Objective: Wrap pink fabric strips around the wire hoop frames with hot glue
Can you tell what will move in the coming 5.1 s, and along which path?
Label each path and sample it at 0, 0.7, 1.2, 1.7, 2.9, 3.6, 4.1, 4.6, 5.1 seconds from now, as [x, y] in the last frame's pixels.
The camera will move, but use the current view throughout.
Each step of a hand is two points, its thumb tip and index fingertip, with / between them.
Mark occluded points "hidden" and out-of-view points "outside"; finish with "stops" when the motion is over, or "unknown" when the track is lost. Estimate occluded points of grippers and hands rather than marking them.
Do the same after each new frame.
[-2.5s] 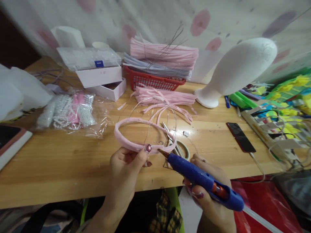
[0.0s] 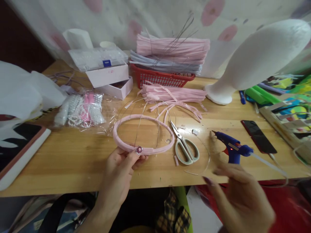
pink-wrapped wire hoop frame: [144, 131] [140, 133] [140, 133] [140, 133] [142, 129] [142, 127] [145, 128] [147, 142] [146, 141]
left hand: [142, 146]/[136, 149] [142, 151]/[136, 152] [143, 154]/[137, 152] [144, 154]/[139, 151] [146, 154]/[140, 147] [137, 140]/[133, 143] [143, 151]/[139, 155] [142, 163]/[141, 150] [144, 167]/[142, 157]
right hand: [205, 176]/[217, 176] [157, 154]/[156, 158] [158, 154]/[158, 159] [158, 155]/[158, 159] [159, 154]/[157, 155] [167, 142]/[165, 142] [173, 140]/[173, 142] [166, 154]/[166, 156] [163, 157]/[164, 157]

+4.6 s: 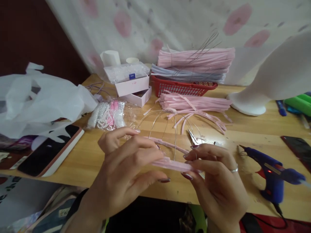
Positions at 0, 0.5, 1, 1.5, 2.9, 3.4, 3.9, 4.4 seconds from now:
pink-wrapped wire hoop frame: [168, 150] [166, 151] [165, 151] [163, 152] [164, 152] [162, 152] [162, 152] [159, 153]
left hand: [163, 171]/[164, 158] [165, 176]/[164, 165] [166, 184]/[161, 168] [172, 182]/[159, 168] [170, 181]/[156, 165] [170, 181]/[153, 172] [169, 178]/[151, 162] [160, 174]/[140, 165]
right hand: [187, 166]/[188, 168] [184, 168]/[185, 169] [182, 169]/[184, 170] [181, 170]/[183, 171] [181, 171]/[182, 175] [179, 173]/[180, 177] [180, 168]/[181, 173] [180, 171]/[179, 175]

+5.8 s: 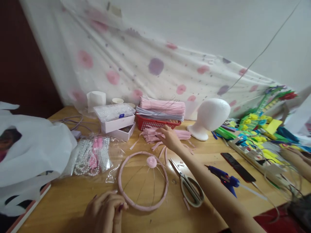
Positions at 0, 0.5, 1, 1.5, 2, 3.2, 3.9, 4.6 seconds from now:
pink fuzzy strip: [156, 135] [178, 115] [177, 119] [158, 144] hidden [203, 215] [195, 201] [187, 198]
right hand: [156, 134]/[156, 130] [184, 91]/[181, 92] [184, 101]/[178, 102] [147, 148]/[147, 144] unknown

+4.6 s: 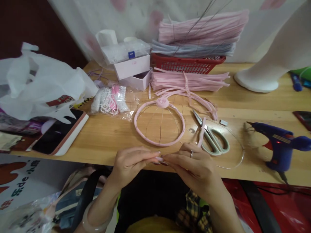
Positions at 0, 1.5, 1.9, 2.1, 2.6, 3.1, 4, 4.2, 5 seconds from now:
pink fuzzy strip: [200, 141] [205, 155] [212, 157] [215, 158] [219, 157] [223, 161] stops
left hand: [157, 159]/[162, 156] [147, 139]/[149, 137] [145, 145]/[149, 142] [138, 143]/[140, 145] [125, 151]/[128, 154] [114, 156]/[103, 165] [119, 164]/[119, 145] [120, 162]/[122, 153] [102, 163]/[98, 180]
right hand: [169, 158]/[162, 159] [166, 151]/[169, 162] [171, 151]/[174, 160] [171, 151]/[174, 161] [171, 148]/[175, 156] [174, 147]/[182, 140] [175, 147]/[178, 145] stops

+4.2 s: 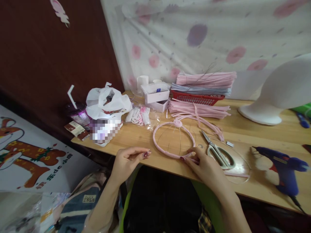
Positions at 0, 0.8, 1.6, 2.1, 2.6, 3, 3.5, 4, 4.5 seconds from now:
pink-wrapped wire hoop frame: [174, 139] [174, 139] [180, 137] [184, 138] [177, 133] [177, 129] [178, 129] [179, 130] [178, 127]
pink fuzzy strip: [227, 173] [227, 173] hidden hidden hidden hidden hidden hidden [210, 137]
left hand: [146, 153]/[147, 149] [131, 155]/[125, 169] [169, 144]/[170, 136] [178, 144]/[177, 139] [179, 142]/[180, 137] [179, 140]/[179, 130] [177, 138]/[179, 135] [177, 139]/[180, 133] [167, 126]/[167, 129]
right hand: [185, 157]/[188, 156] [185, 157]/[187, 156] [197, 147]/[199, 151] [208, 144]/[207, 135] [195, 139]/[190, 142] [195, 136]/[189, 138] [194, 135]/[188, 136] [195, 135]/[189, 137] [197, 129]/[192, 131]

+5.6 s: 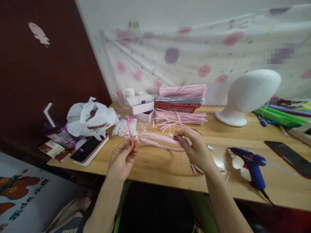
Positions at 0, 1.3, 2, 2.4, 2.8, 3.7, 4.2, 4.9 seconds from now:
pink-wrapped wire hoop frame: [161, 140] [159, 142] [162, 140] [161, 140] [161, 141] [162, 147] [161, 142] [163, 140]
left hand: [138, 142]/[132, 142] [133, 142]/[131, 151] [114, 145]/[109, 143] [121, 141]/[118, 126] [104, 125]/[118, 138] [162, 156]/[160, 145] [160, 153]/[163, 145] [162, 151]/[161, 144]
right hand: [178, 137]/[174, 139] [178, 138]/[174, 142] [177, 138]/[174, 140] [177, 138]/[173, 139] [177, 139]/[174, 141] [175, 149]/[170, 153] [175, 147]/[168, 151] [177, 141]/[171, 142]

